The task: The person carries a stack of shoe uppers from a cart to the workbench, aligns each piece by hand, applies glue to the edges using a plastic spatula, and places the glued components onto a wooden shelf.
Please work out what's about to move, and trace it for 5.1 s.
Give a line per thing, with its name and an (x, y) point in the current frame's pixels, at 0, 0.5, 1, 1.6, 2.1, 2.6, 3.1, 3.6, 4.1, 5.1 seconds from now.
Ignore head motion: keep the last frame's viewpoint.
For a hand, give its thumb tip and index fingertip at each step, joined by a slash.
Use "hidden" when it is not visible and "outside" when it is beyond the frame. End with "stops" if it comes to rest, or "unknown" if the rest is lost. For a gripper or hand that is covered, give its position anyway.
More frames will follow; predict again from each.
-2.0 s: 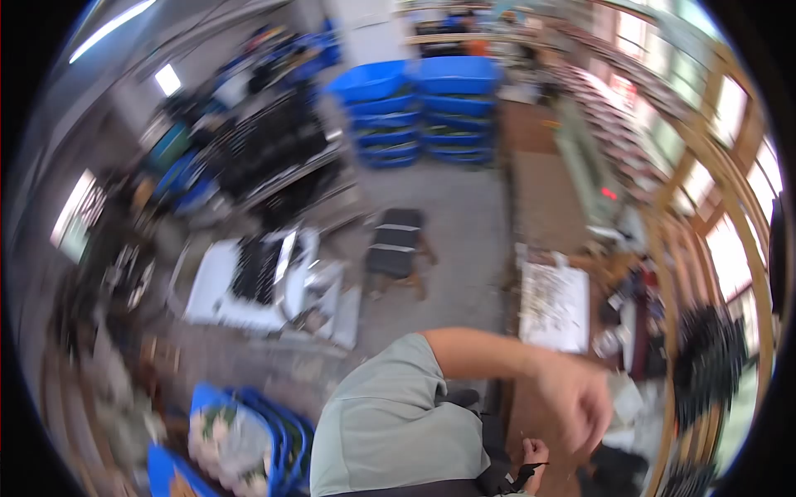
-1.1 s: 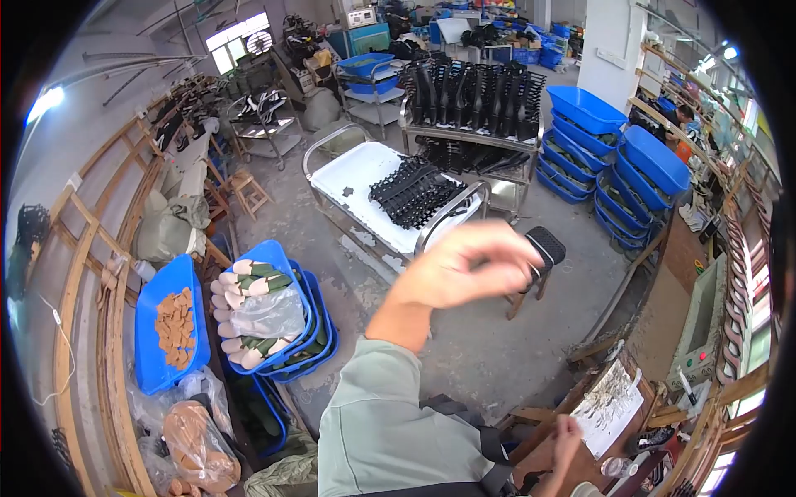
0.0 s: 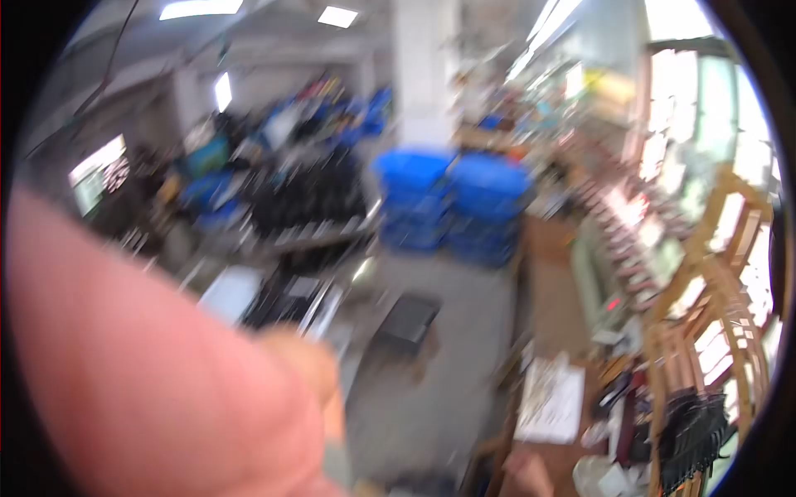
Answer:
large stack of black strappy shoe uppers: (281, 302) (281, 302) (281, 302) (281, 302) (273, 305) (276, 306) (257, 216) (393, 332) (563, 495) outside
left hand: (301, 241)/(291, 214) (409, 250)/(394, 228) (448, 405)/(454, 366) (263, 356)/(264, 355) (242, 326)/(251, 338) (257, 319)/(264, 327) (235, 251)/(235, 247) (369, 297)/(377, 300) (534, 435)/(552, 432) (532, 495)/(529, 488)
right hand: (508, 461)/(508, 464) outside outside (357, 362)/(363, 364) (279, 270)/(288, 279) (280, 284)/(287, 300) (277, 203)/(279, 196) (430, 331)/(424, 341) outside outside

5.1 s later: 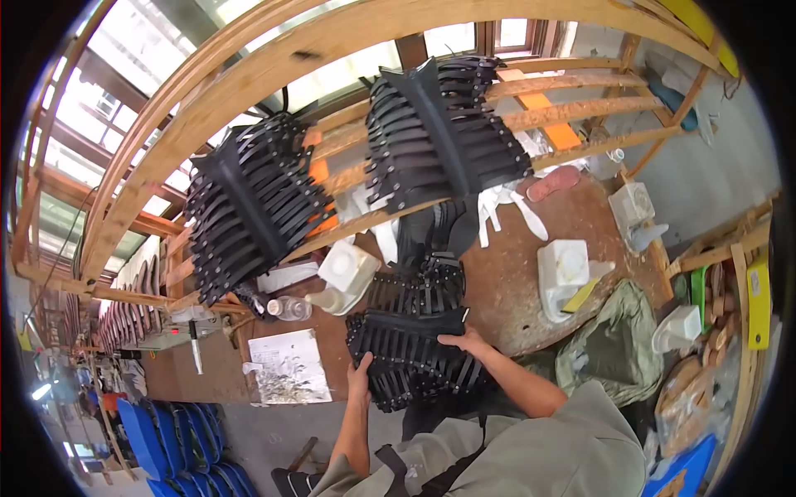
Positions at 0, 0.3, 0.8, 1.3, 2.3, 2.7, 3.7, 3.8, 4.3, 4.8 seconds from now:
large stack of black strappy shoe uppers: (414, 342) (439, 277) (441, 260) (457, 288) stops
small bunch of black strappy shoe uppers: hidden hidden hidden (449, 275) (440, 274) (430, 271) (455, 271) (453, 273) (454, 263) (429, 278)
left hand: (371, 354)/(367, 351) (391, 303)/(380, 298) (399, 265)/(376, 259) (391, 291)/(385, 280) (405, 289)/(403, 290) (405, 294)/(402, 292) (423, 231)/(418, 220) (420, 232)/(416, 221) (446, 220)/(448, 207) (388, 266)/(381, 253)
right hand: (441, 338)/(448, 323) (477, 266)/(479, 256) (474, 233)/(486, 214) (508, 240)/(501, 239) (475, 245)/(482, 237) (464, 267)/(459, 252) (463, 266)/(463, 250) (463, 265)/(463, 248) (472, 247)/(478, 233) (452, 268)/(445, 253)

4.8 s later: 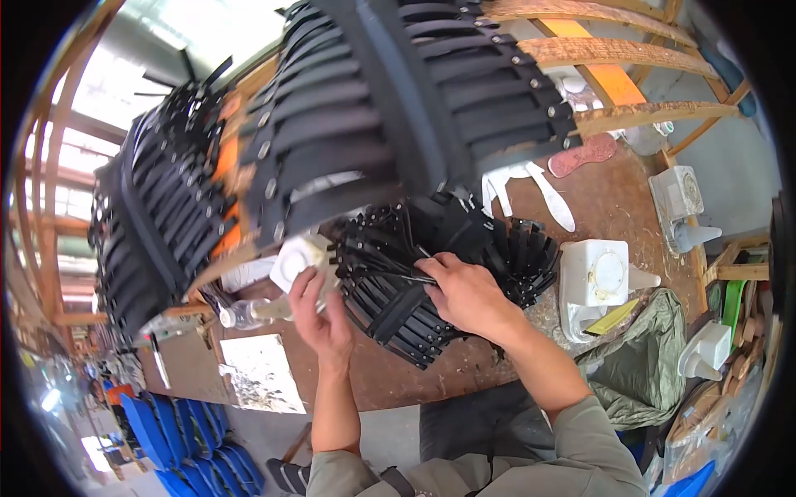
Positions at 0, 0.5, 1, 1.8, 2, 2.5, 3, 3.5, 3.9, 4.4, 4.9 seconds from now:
small bunch of black strappy shoe uppers: (398, 304) outside (447, 434) (454, 411) (457, 406) (460, 404) (458, 405) (457, 403) (460, 413) (461, 417) (491, 472)
left hand: (332, 290)/(320, 273) outside (423, 466)/(416, 462) (462, 404)/(455, 393) (464, 397)/(455, 387) (465, 393)/(460, 384) (464, 394)/(460, 387) (451, 403)/(444, 399) (469, 401)/(462, 397) (474, 397)/(461, 380) (487, 465)/(485, 444)
right hand: (435, 290)/(424, 265) outside (469, 392)/(466, 380) (480, 393)/(479, 392) (481, 394)/(480, 365) (487, 381)/(494, 383) (490, 380)/(492, 384) (487, 379)/(484, 374) (484, 390)/(481, 391) (485, 395)/(482, 388) (501, 462)/(492, 452)

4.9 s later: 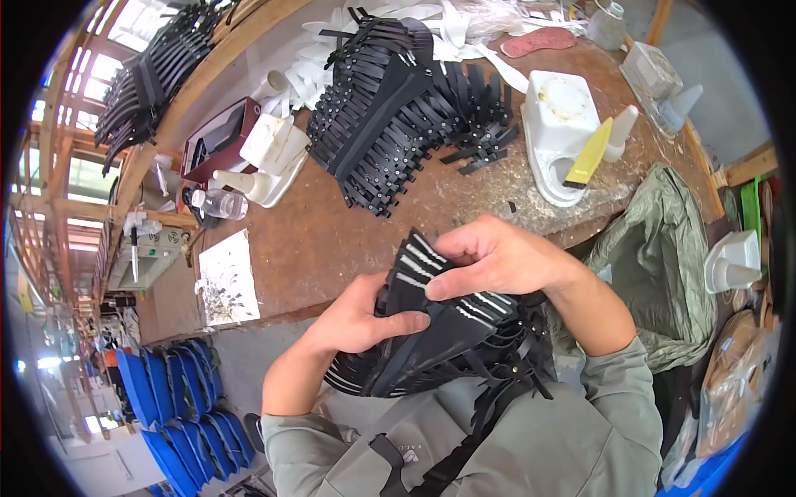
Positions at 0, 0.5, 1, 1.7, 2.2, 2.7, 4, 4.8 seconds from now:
small bunch of black strappy shoe uppers: (429, 335) (443, 370) (448, 357) (443, 340) (456, 310) (472, 269) (475, 306) (494, 323)
yellow plastic glue brush: (590, 153) (590, 153) (590, 153) (590, 153) (585, 153) (584, 168) (561, 170) (595, 144)
left hand: (424, 323)/(424, 292) (437, 365)/(444, 319) (438, 353)/(442, 309) (426, 338)/(434, 288) (442, 308)/(459, 265) (466, 269)/(486, 233) (482, 300)/(513, 257) (475, 338)/(508, 281)
right hand: (434, 292)/(425, 283) (481, 311)/(464, 305) (501, 275)/(479, 269) (568, 193)/(564, 177) (574, 154)/(586, 147) (578, 168)/(578, 161) (549, 203)/(549, 186) (590, 149)/(579, 140)

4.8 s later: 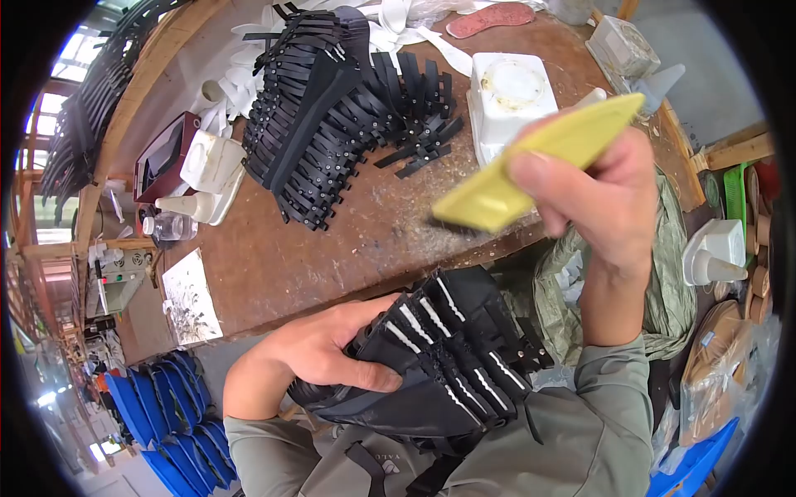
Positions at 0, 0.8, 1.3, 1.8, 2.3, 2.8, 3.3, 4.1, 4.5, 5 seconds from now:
small bunch of black strappy shoe uppers: (417, 370) (411, 384) (378, 380) (389, 378) (388, 333) (387, 310) (388, 342) (380, 392) (386, 413) (385, 412)
yellow plastic glue brush: (535, 164) (518, 283) (484, 365) (499, 329) (568, 172) (549, 170) (460, 273) (591, 406) (494, 426) (510, 435)
left hand: (395, 389)/(436, 319) (398, 395)/(437, 318) (385, 378)/(413, 312) (374, 393)/(405, 319) (370, 343)/(383, 290) (376, 316)/(391, 266) (375, 344)/(397, 286) (343, 406)/(358, 349) (359, 428)/(381, 361) (363, 423)/(383, 355)
right hand: (524, 175)/(510, 159) (504, 264)/(494, 237) (497, 374)/(479, 359) (522, 351)/(511, 325) (562, 178)/(557, 174) (543, 169)/(539, 171) (456, 295)/(444, 284) (582, 420)/(568, 409) (512, 434)/(476, 405) (510, 424)/(492, 411)

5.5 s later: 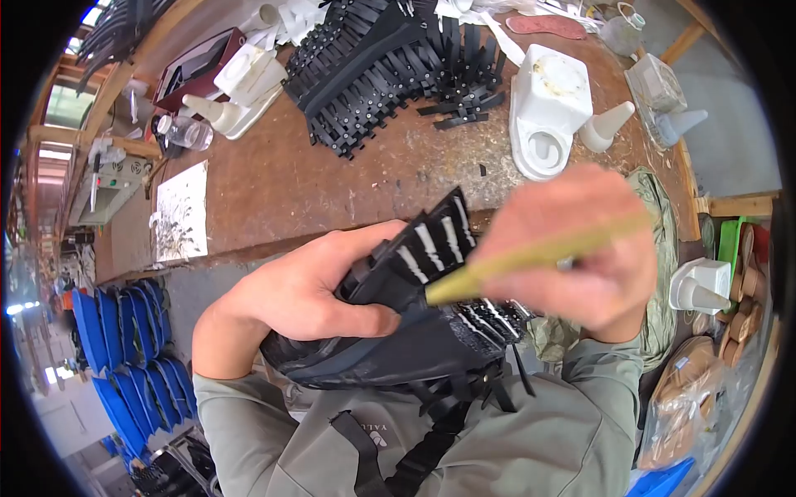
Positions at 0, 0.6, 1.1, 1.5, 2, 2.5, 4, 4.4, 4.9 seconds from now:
small bunch of black strappy shoe uppers: (392, 323) (387, 305) (387, 311) (395, 325) (392, 317) (393, 319) (446, 366) (269, 291) hidden
yellow plastic glue brush: (535, 257) (525, 272) (603, 334) (545, 209) (641, 299) (599, 322) (663, 146) (581, 137) hidden
left hand: (391, 324)/(429, 247) (366, 307)/(399, 235) (336, 321)/(360, 247) (357, 337)/(386, 262) (336, 329)/(370, 264) (347, 319)/(379, 258) (406, 376)/(441, 296) (185, 279)/(220, 170) unknown
right hand: (514, 278)/(504, 251) (489, 312)/(479, 264) (594, 360)/(579, 336) (488, 242)/(486, 218) (629, 336)/(592, 309) (591, 355)/(567, 333) (648, 145)/(636, 134) (579, 159)/(602, 144) outside

